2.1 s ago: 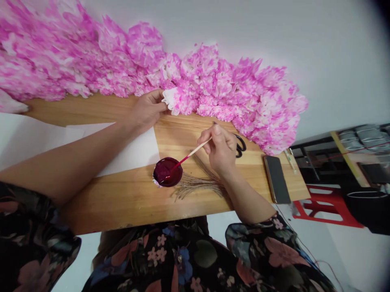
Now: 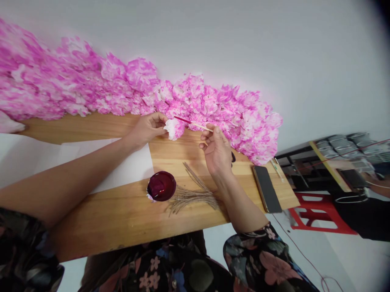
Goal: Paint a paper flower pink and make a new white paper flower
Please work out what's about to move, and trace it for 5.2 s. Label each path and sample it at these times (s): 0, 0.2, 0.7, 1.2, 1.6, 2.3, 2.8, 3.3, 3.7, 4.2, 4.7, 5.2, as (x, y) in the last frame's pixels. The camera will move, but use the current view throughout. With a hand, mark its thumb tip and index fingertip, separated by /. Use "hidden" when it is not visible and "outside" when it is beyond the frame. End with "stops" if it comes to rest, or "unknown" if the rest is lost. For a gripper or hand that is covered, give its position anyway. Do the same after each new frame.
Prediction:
wooden paint stick with pink tip: (195, 123) (195, 124) (200, 121) (195, 124) (199, 124) (192, 126) (188, 176) (180, 178) (185, 171) (197, 154) (194, 125) (193, 125)
right hand: (216, 125)/(208, 127) (216, 125)/(208, 127) (222, 124)/(213, 126) (214, 124)/(208, 127) (218, 125)/(212, 127) (210, 126)/(205, 128) (218, 149)/(203, 164) (186, 165)/(191, 172) (206, 149)/(194, 163) (223, 128)/(208, 145) (219, 125)/(206, 126) (216, 125)/(205, 127)

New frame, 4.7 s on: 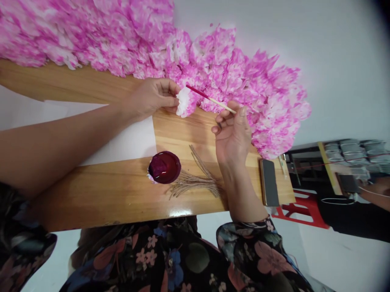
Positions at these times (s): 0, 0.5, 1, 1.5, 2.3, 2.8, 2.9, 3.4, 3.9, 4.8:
wooden paint stick with pink tip: (211, 100) (210, 100) (216, 98) (207, 102) (208, 106) (210, 106) (209, 106) (211, 105) (210, 109) (207, 149)
right hand: (245, 103)/(226, 105) (242, 103)/(224, 106) (246, 103)/(230, 106) (236, 103)/(223, 107) (237, 103)/(224, 108) (244, 100)/(228, 108) (242, 101)/(226, 108) (241, 104)/(229, 108) (240, 103)/(227, 109) (263, 119)/(223, 138)

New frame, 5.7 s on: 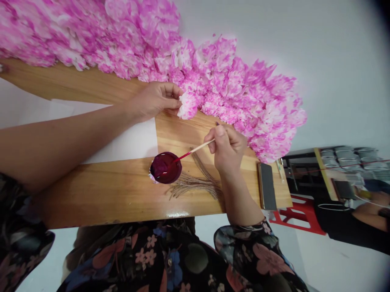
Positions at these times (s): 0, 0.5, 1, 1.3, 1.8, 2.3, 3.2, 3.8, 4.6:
wooden paint stick with pink tip: (194, 151) (205, 135) (213, 119) (214, 119) (216, 113) (211, 116) (212, 114) (213, 112) (215, 109)
right hand: (221, 124)/(208, 141) (247, 114)/(221, 129) (241, 115)/(227, 121) (240, 116)/(225, 119) (244, 115)/(231, 115) (232, 115)/(223, 116) (234, 113)/(224, 114) (235, 113)/(225, 113) (238, 111)/(226, 110)

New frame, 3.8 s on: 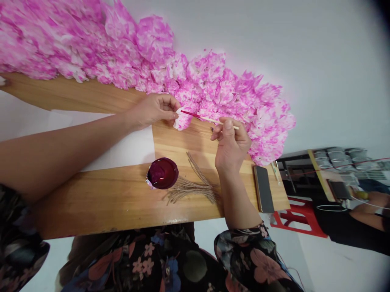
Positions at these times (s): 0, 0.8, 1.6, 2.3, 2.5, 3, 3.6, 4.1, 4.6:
small pink and white paper flower: (183, 118) (183, 118) (182, 117) (183, 114) (182, 112) (181, 108) stops
left hand: (182, 118)/(177, 111) (179, 118)/(177, 111) (177, 117)/(177, 109) (177, 113)/(176, 107) (178, 112)/(175, 105) (181, 106)/(175, 104) stops
right hand: (227, 120)/(218, 119) (230, 118)/(219, 117) (232, 116)/(220, 119) (235, 118)/(222, 119) (235, 118)/(222, 119) (237, 119)/(224, 118) (232, 119)/(221, 118) (231, 118)/(217, 118) (240, 118)/(223, 118)

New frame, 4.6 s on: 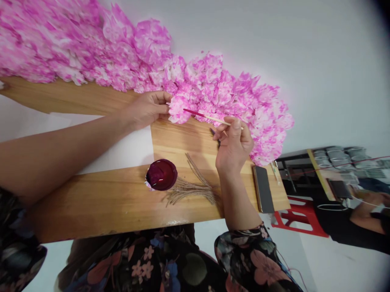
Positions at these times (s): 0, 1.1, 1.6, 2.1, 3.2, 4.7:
wooden paint stick with pink tip: (210, 118) (202, 125) (207, 121) (188, 167) (188, 159) (203, 121)
right hand: (238, 118)/(221, 119) (226, 121)/(214, 124) (237, 116)/(221, 122) (201, 159)/(192, 163) (212, 139)/(200, 154) (235, 115)/(217, 122)

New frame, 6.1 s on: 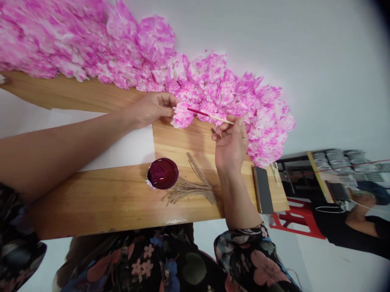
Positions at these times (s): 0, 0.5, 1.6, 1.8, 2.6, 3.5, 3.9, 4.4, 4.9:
small pink and white paper flower: (183, 116) (182, 116) (180, 113) (180, 112) (182, 113) (183, 112) (182, 111) (181, 110) (173, 98)
wooden paint stick with pink tip: (211, 116) (209, 117) (212, 116) (210, 117) (210, 117) (202, 150) (176, 170) (173, 180) (174, 181)
left hand: (178, 115)/(177, 108) (179, 115)/(177, 108) (180, 111)/(176, 105) (179, 112)/(175, 106) (179, 112)/(175, 105) (179, 112)/(176, 105) (179, 112)/(176, 105) (179, 108)/(175, 105) (173, 100)/(171, 94)
right hand: (241, 115)/(225, 119) (237, 114)/(222, 119) (241, 114)/(227, 119) (239, 115)/(224, 119) (239, 115)/(227, 120) (239, 128)/(216, 143) (182, 188)/(177, 178) (159, 209)/(167, 192) (159, 206)/(179, 195)

